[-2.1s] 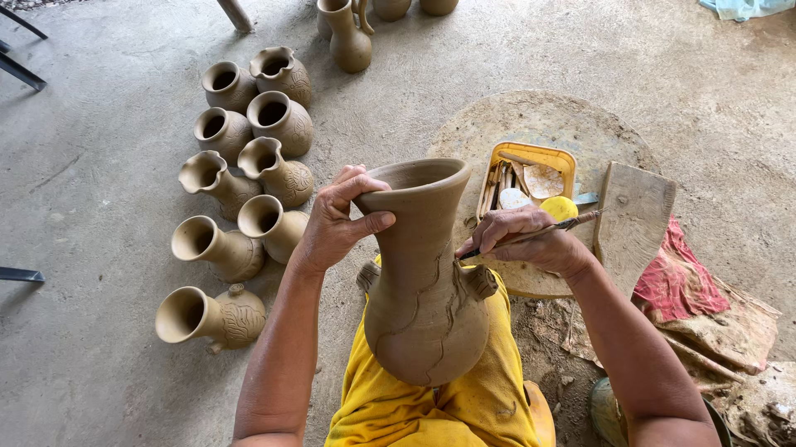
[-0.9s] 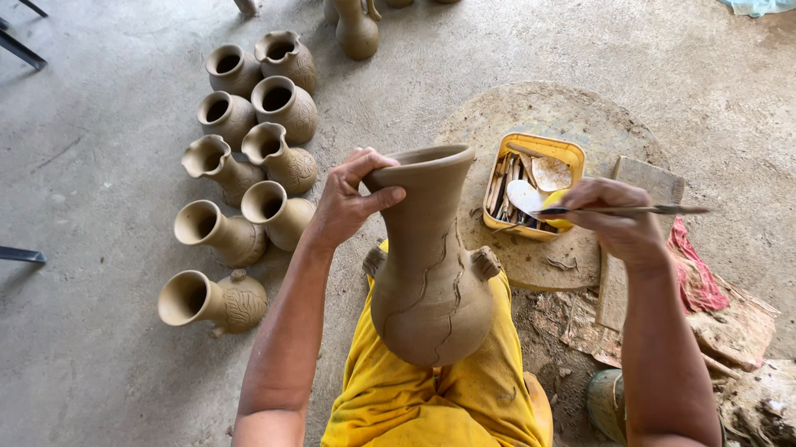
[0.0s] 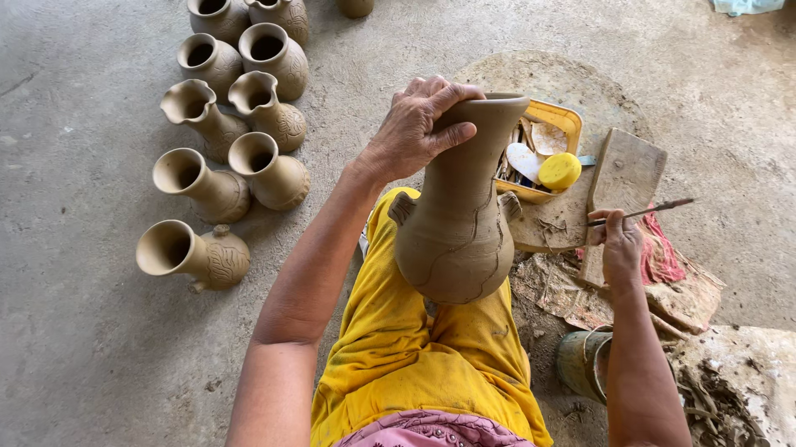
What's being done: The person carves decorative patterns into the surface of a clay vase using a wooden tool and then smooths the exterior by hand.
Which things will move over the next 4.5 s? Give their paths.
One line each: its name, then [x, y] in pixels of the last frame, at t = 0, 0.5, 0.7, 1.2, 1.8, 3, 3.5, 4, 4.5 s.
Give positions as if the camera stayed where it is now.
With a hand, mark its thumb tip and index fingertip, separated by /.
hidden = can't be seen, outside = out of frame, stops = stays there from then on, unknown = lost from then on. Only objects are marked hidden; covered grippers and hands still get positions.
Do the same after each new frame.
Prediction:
clay vase with two small handles: [458, 202] [470, 214] [485, 221] [485, 213] [478, 209] [475, 205] stops
thin wooden carving tool: [639, 212] [543, 298] [553, 305] [564, 289] [477, 266] [590, 212] [486, 251] [470, 269] [500, 367]
left hand: [479, 137]/[478, 96] [511, 147]/[490, 116] [552, 156]/[526, 122] [546, 137]/[523, 111] [540, 134]/[510, 103] [519, 138]/[497, 105] [519, 138]/[503, 97] [517, 140]/[502, 97] [514, 135]/[494, 96]
right hand: [616, 208]/[589, 220] [523, 269]/[521, 247] [533, 271]/[527, 250] [513, 288]/[507, 279] [458, 293]/[460, 286] [531, 249]/[530, 235] [454, 284]/[462, 278] [449, 298]/[454, 291] [456, 323]/[466, 325]

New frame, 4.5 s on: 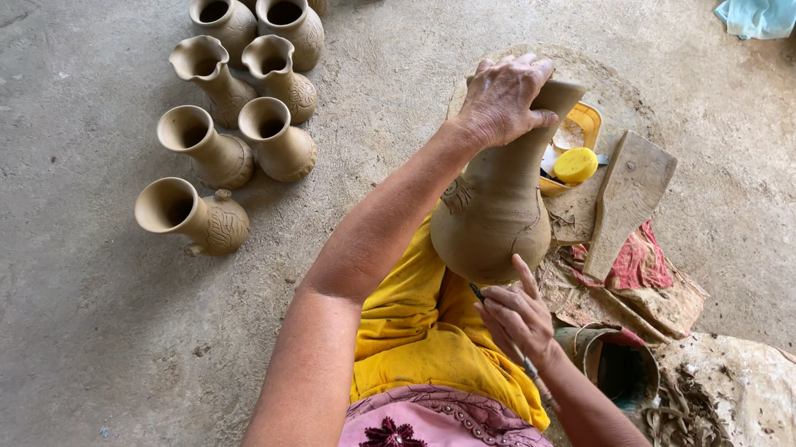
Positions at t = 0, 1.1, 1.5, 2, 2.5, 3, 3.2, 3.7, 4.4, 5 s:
thin wooden carving tool: [516, 348] [511, 337] [524, 338] [701, 311] [706, 236] [562, 303] [541, 260] [498, 242] [496, 246] [517, 242]
right hand: [475, 302]/[486, 305] [482, 291]/[487, 296] [486, 292]/[493, 295] [648, 290]/[645, 286] [630, 218]/[633, 217] [510, 276]/[514, 272] [498, 266]/[503, 253] [468, 265]/[478, 251] [467, 267]/[478, 256] [471, 257]/[484, 247]

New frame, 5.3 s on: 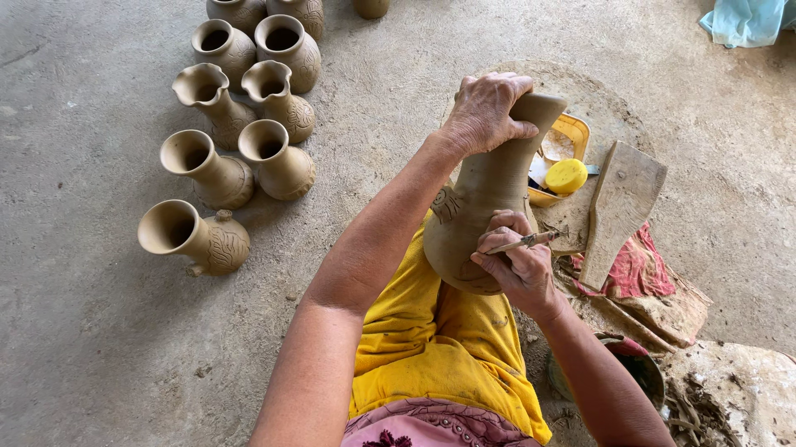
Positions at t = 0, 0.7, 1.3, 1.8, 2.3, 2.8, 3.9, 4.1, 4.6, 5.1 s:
thin wooden carving tool: [516, 243] [515, 201] [540, 199] [536, 186] [549, 181] [571, 188] [588, 169] [584, 166] [588, 154] [585, 154]
left hand: [535, 136]/[525, 97] [537, 138]/[528, 99] [532, 139]/[525, 102] [530, 139]/[524, 101] [525, 140]/[514, 107] [523, 138]/[513, 99] [499, 139]/[488, 112] [499, 140]/[488, 113] [492, 141]/[478, 119] [488, 143]/[479, 122]
right hand: [470, 258]/[483, 252] [472, 238]/[483, 227] [492, 218]/[503, 212] [488, 205]/[497, 198] [501, 196]/[512, 191] [511, 194]/[523, 189] [528, 175]/[541, 166] [532, 172]/[544, 164] [540, 162]/[548, 155] [548, 155]/[554, 152]

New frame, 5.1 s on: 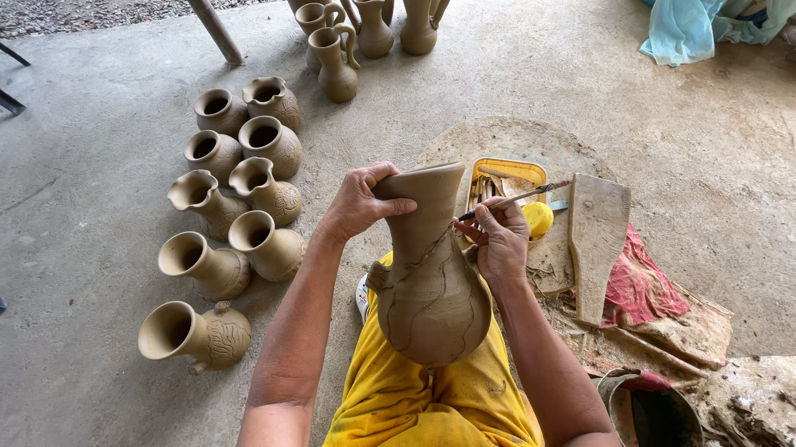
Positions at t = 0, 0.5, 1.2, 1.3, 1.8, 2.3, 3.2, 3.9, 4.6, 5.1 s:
clay vase with two small handles: [429, 264] [425, 263] [414, 265] [416, 264] [417, 265] [414, 275] [419, 262] [419, 268] [420, 269] [424, 273]
thin wooden carving tool: [512, 200] [573, 232] [433, 300] [439, 298] [457, 274] [473, 252] [366, 316] [473, 246] [619, 251] [544, 311]
left hand: [416, 210]/[406, 192] [416, 204]/[405, 188] [414, 209]/[404, 187] [414, 209]/[404, 187] [417, 208]/[406, 188] [412, 218]/[401, 197] [415, 212]/[403, 194] [418, 221]/[405, 199] [420, 223]/[407, 201] [430, 233]/[418, 190]
right hand: [480, 207]/[484, 203] [549, 215]/[541, 216] [441, 263]/[413, 254] [442, 258]/[424, 255] [520, 237]/[525, 242] [461, 247]/[465, 253] [385, 299]/[386, 294] [448, 256]/[464, 236] [612, 237]/[586, 241] [511, 290]/[505, 281]

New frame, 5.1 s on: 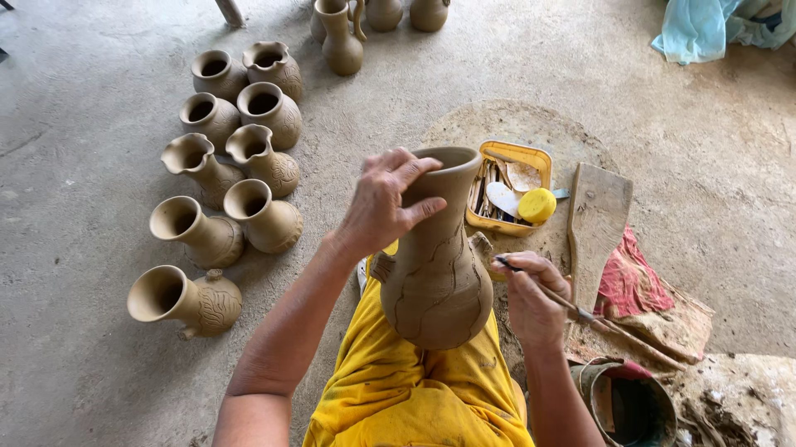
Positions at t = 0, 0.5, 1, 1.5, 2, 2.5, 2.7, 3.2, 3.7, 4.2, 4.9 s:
thin wooden carving tool: [556, 297] [532, 267] [533, 264] [521, 266] [517, 268] [516, 272] [526, 280] [507, 290] [515, 300] [542, 349] [526, 289]
left hand: [446, 209]/[437, 164] [456, 242]/[452, 227] [444, 205]/[435, 158] [445, 211]/[438, 169] [444, 210]/[436, 166] [443, 211]/[435, 166] [443, 211]/[435, 168] [444, 212]/[435, 171] [443, 212]/[433, 172] [448, 222]/[438, 183] [443, 225]/[434, 185]
right hand: [524, 273]/[518, 263] [488, 248]/[486, 236] [502, 242]/[502, 234] [488, 244]/[497, 244] [486, 247]/[492, 247] [482, 250]/[490, 250] [489, 255]/[496, 257] [477, 262]/[483, 264] [486, 270]/[493, 272] [507, 319]/[512, 312] [493, 263]/[493, 256]

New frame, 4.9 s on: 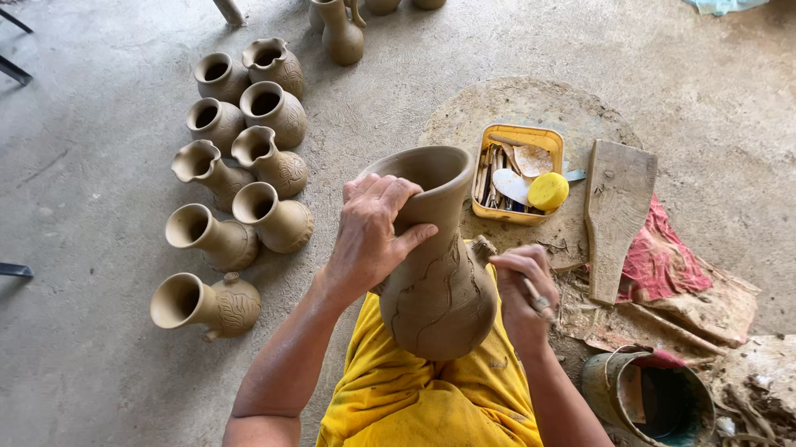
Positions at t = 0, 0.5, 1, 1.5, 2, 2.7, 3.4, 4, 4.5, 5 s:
thin wooden carving tool: [532, 293] [473, 297] [466, 324] [480, 269] [481, 261] [488, 249] [495, 244] [483, 266] [509, 227] [471, 282]
right hand: [496, 266]/[495, 259] [465, 262]/[460, 238] [460, 272]/[458, 252] [449, 271]/[453, 200] [447, 271]/[448, 206] [454, 251]/[452, 206] [461, 242]/[456, 209] [454, 265]/[454, 207] [473, 222]/[468, 198] [471, 256]/[459, 222]

